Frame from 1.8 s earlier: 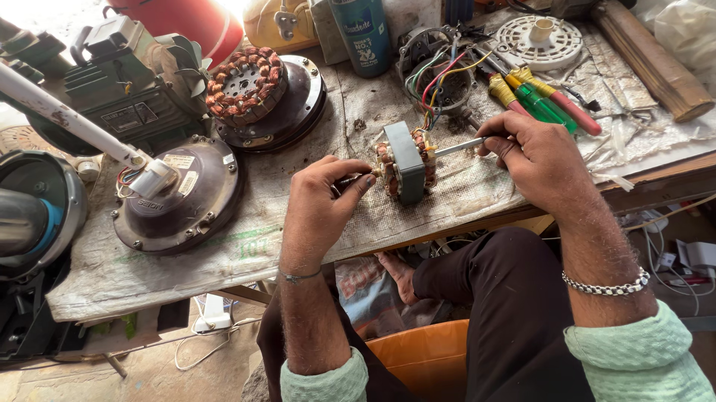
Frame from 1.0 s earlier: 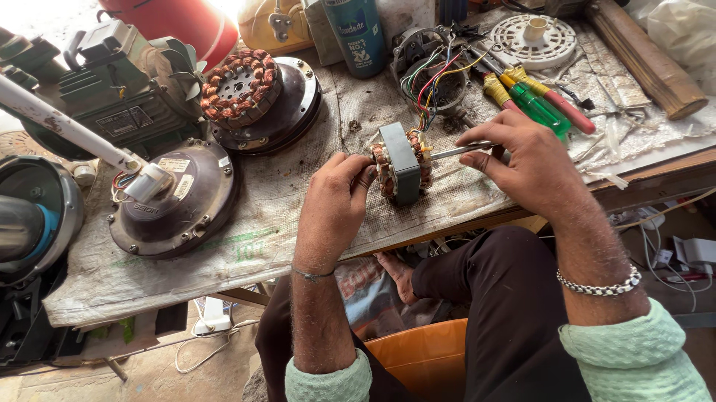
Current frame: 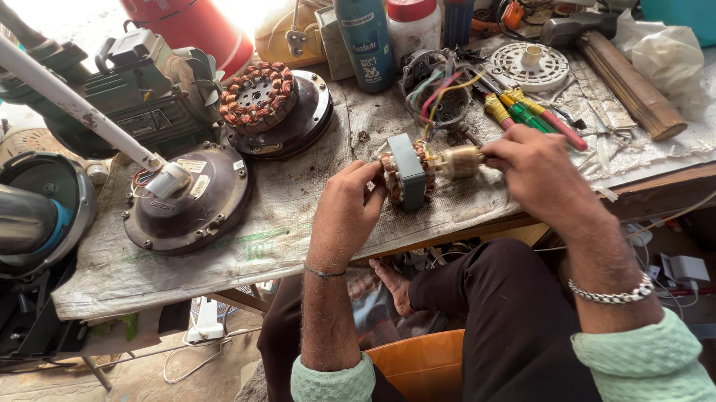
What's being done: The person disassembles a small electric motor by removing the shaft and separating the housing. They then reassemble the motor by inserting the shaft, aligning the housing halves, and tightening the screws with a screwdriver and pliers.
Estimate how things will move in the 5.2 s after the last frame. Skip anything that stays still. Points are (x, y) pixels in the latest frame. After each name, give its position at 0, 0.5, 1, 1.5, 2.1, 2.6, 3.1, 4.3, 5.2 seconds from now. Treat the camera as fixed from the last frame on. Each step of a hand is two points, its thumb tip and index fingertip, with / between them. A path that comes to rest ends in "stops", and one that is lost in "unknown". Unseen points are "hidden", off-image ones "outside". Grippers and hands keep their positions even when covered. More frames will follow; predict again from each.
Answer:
rotor with steel shaft: (460, 162) (498, 148) (468, 155) (489, 141) (502, 136) (496, 131) stops
metal motor end housing with black gearbox: (424, 70) (424, 70) (424, 70) (424, 70) (424, 70) (424, 70) (418, 68) (379, 46) (303, 150)
left hand: (385, 186)/(386, 165) (416, 205)/(366, 129) (437, 197)/(384, 124) (431, 196)/(373, 125) (432, 201)/(378, 132) (434, 200)/(378, 129) (430, 202)/(378, 128) (388, 170)/(319, 112) (333, 182)/(272, 127)
right hand: (489, 160)/(481, 153) (532, 155)/(537, 151) (493, 168)/(498, 156) (512, 159)/(517, 147) (521, 163)/(526, 153) (478, 115)/(500, 109) (426, 53)/(415, 41) (441, 25)/(431, 29) (554, 110)/(578, 81)

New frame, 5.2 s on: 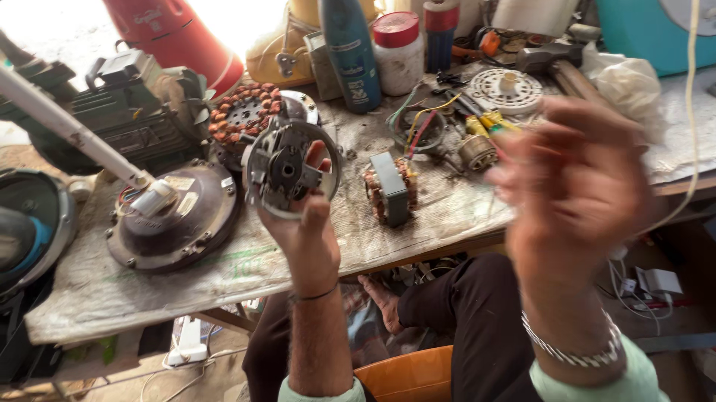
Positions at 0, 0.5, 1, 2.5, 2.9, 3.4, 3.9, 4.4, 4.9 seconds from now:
grey stator with copper windings and coloured wires: (389, 189) (395, 185) (434, 182) (432, 203) (433, 196) (430, 203) stops
metal motor end housing with black gearbox: (291, 170) (296, 158) (329, 160) (325, 185) stops
left hand: (320, 202)/(260, 148) (286, 184)/(289, 156) (325, 164)/(323, 157) (396, 171)/(386, 136) (367, 164)/(363, 136) (381, 168)/(378, 144) (387, 173)/(388, 155) (399, 175)/(401, 161) (395, 174)/(398, 163)
right hand: (520, 137)/(540, 112) (383, 229)/(418, 152) (402, 202)/(456, 154) (402, 226)/(441, 162) (425, 233)/(423, 156) (404, 191)/(403, 112) (408, 178)/(392, 135) (405, 156)/(411, 144) (407, 177)/(413, 159)

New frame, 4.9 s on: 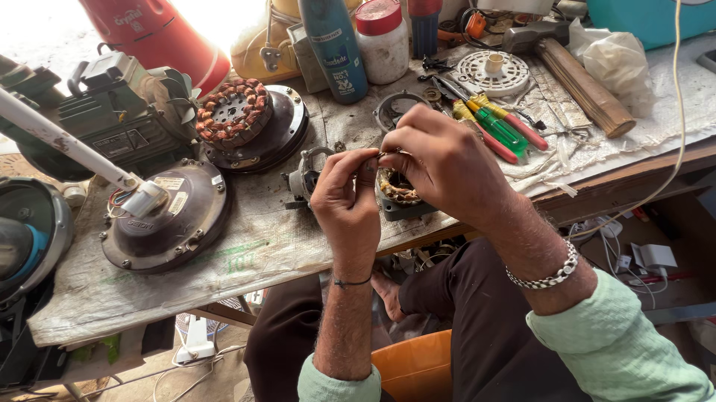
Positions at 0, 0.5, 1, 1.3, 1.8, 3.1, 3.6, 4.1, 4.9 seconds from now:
left hand: (375, 162)/(376, 151) (373, 163)/(375, 152) (379, 166)/(381, 157) (376, 164)/(378, 155) (374, 163)/(378, 154) (368, 163)/(372, 154) (371, 163)/(375, 155) (376, 162)/(380, 155) (334, 172)/(311, 120)
right hand: (386, 164)/(391, 146) (418, 144)/(396, 128) (389, 157)/(393, 146) (384, 156)/(391, 143) (395, 146)/(391, 153) (391, 180)/(393, 129) (392, 162)/(384, 147) (390, 164)/(386, 155) (415, 226)/(409, 130)

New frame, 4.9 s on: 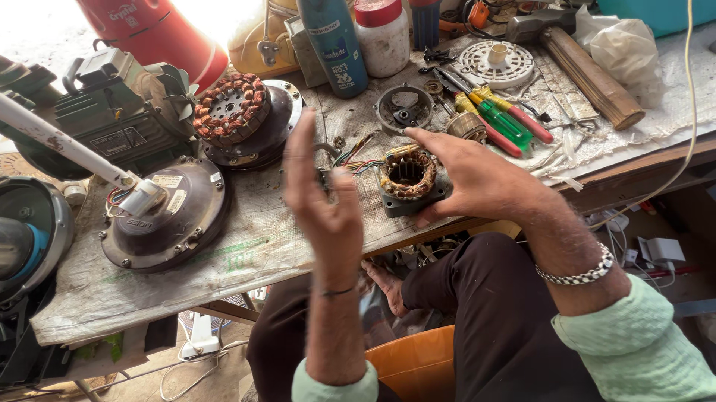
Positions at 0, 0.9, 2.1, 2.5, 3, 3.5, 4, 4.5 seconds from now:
grey stator with copper windings and coloured wires: (411, 180) (448, 148) (459, 174) (429, 175) (418, 193) (419, 193) (414, 204) (482, 187)
metal motor end housing with black gearbox: (323, 165) (328, 181) (326, 137) (335, 132) (334, 143) (337, 141) (340, 151) (377, 163)
left hand: (332, 169)/(307, 116) (341, 217)/(295, 143) (325, 161)/(290, 125) (357, 168)/(295, 117) (373, 189)/(301, 138) (374, 188)/(303, 140) (368, 202)/(305, 139) (404, 211)/(349, 146)
right hand: (416, 223)/(410, 124) (430, 183)/(470, 101) (445, 217)/(452, 169) (435, 219)/(416, 210) (434, 240)/(414, 228) (433, 236)/(409, 236) (424, 241)/(408, 230) (476, 218)/(481, 132)

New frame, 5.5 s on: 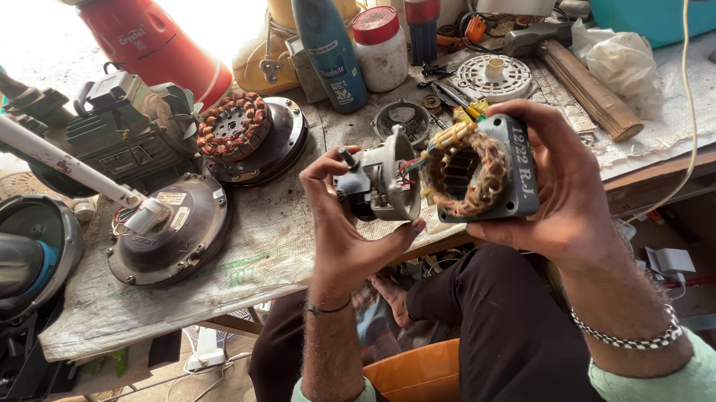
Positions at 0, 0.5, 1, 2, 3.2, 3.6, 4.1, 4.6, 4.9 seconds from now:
grey stator with copper windings and coloured wires: (481, 170) (475, 164) (472, 170) (459, 192) (458, 189) (457, 189) (466, 189) (473, 189) (480, 188)
metal motor end housing with black gearbox: (378, 180) (385, 183) (382, 188) (397, 204) (401, 206) (400, 206) (408, 208) (415, 208) (421, 210)
left hand: (425, 226)/(346, 156) (428, 224)/(358, 166) (415, 230)/(355, 170) (438, 261)/(389, 160) (444, 254)/(389, 178) (440, 255)/(387, 181) (452, 259)/(389, 191) (457, 260)/(398, 194) (462, 254)/(402, 198)
right hand: (470, 233)/(498, 115) (459, 222)/(489, 117) (463, 235)/(480, 119) (453, 249)/(451, 139) (457, 244)/(448, 141) (459, 245)/(448, 144) (467, 250)/(455, 139) (473, 250)/(458, 137) (486, 249)/(465, 134)

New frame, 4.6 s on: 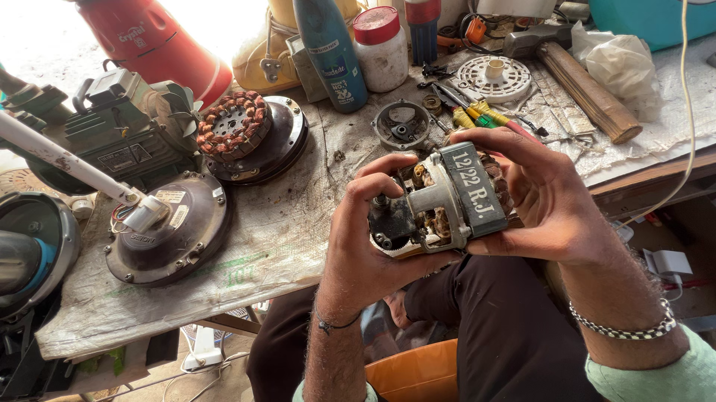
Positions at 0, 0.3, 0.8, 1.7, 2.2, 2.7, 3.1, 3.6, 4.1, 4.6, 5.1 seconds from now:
grey stator with copper windings and coloured wires: (474, 189) (481, 187) (478, 189) (471, 188) (440, 183) (416, 164) (420, 164) (424, 159) (387, 179) (384, 177) (367, 179)
metal motor end housing with black gearbox: (416, 208) (422, 209) (425, 212) (420, 208) (393, 195) (398, 214) (402, 217) (404, 210) (350, 197) (348, 184) (336, 192)
left hand: (457, 259)/(400, 193) (463, 254)/(404, 197) (460, 254)/(407, 197) (456, 252)/(401, 196) (435, 222)/(383, 174) (367, 183)/(397, 171) (359, 183)/(413, 168) (370, 179)/(376, 151) (419, 212)/(364, 145) (420, 203)/(353, 148) (405, 200)/(346, 152)
right hand: (474, 250)/(460, 137) (487, 248)/(467, 134) (481, 251)/(462, 140) (477, 253)/(452, 136) (473, 209)/(450, 129) (448, 214)/(443, 133) (444, 210)/(438, 141) (444, 203)/(445, 145) (419, 210)/(408, 174) (412, 211)/(413, 151) (515, 172)/(504, 160)

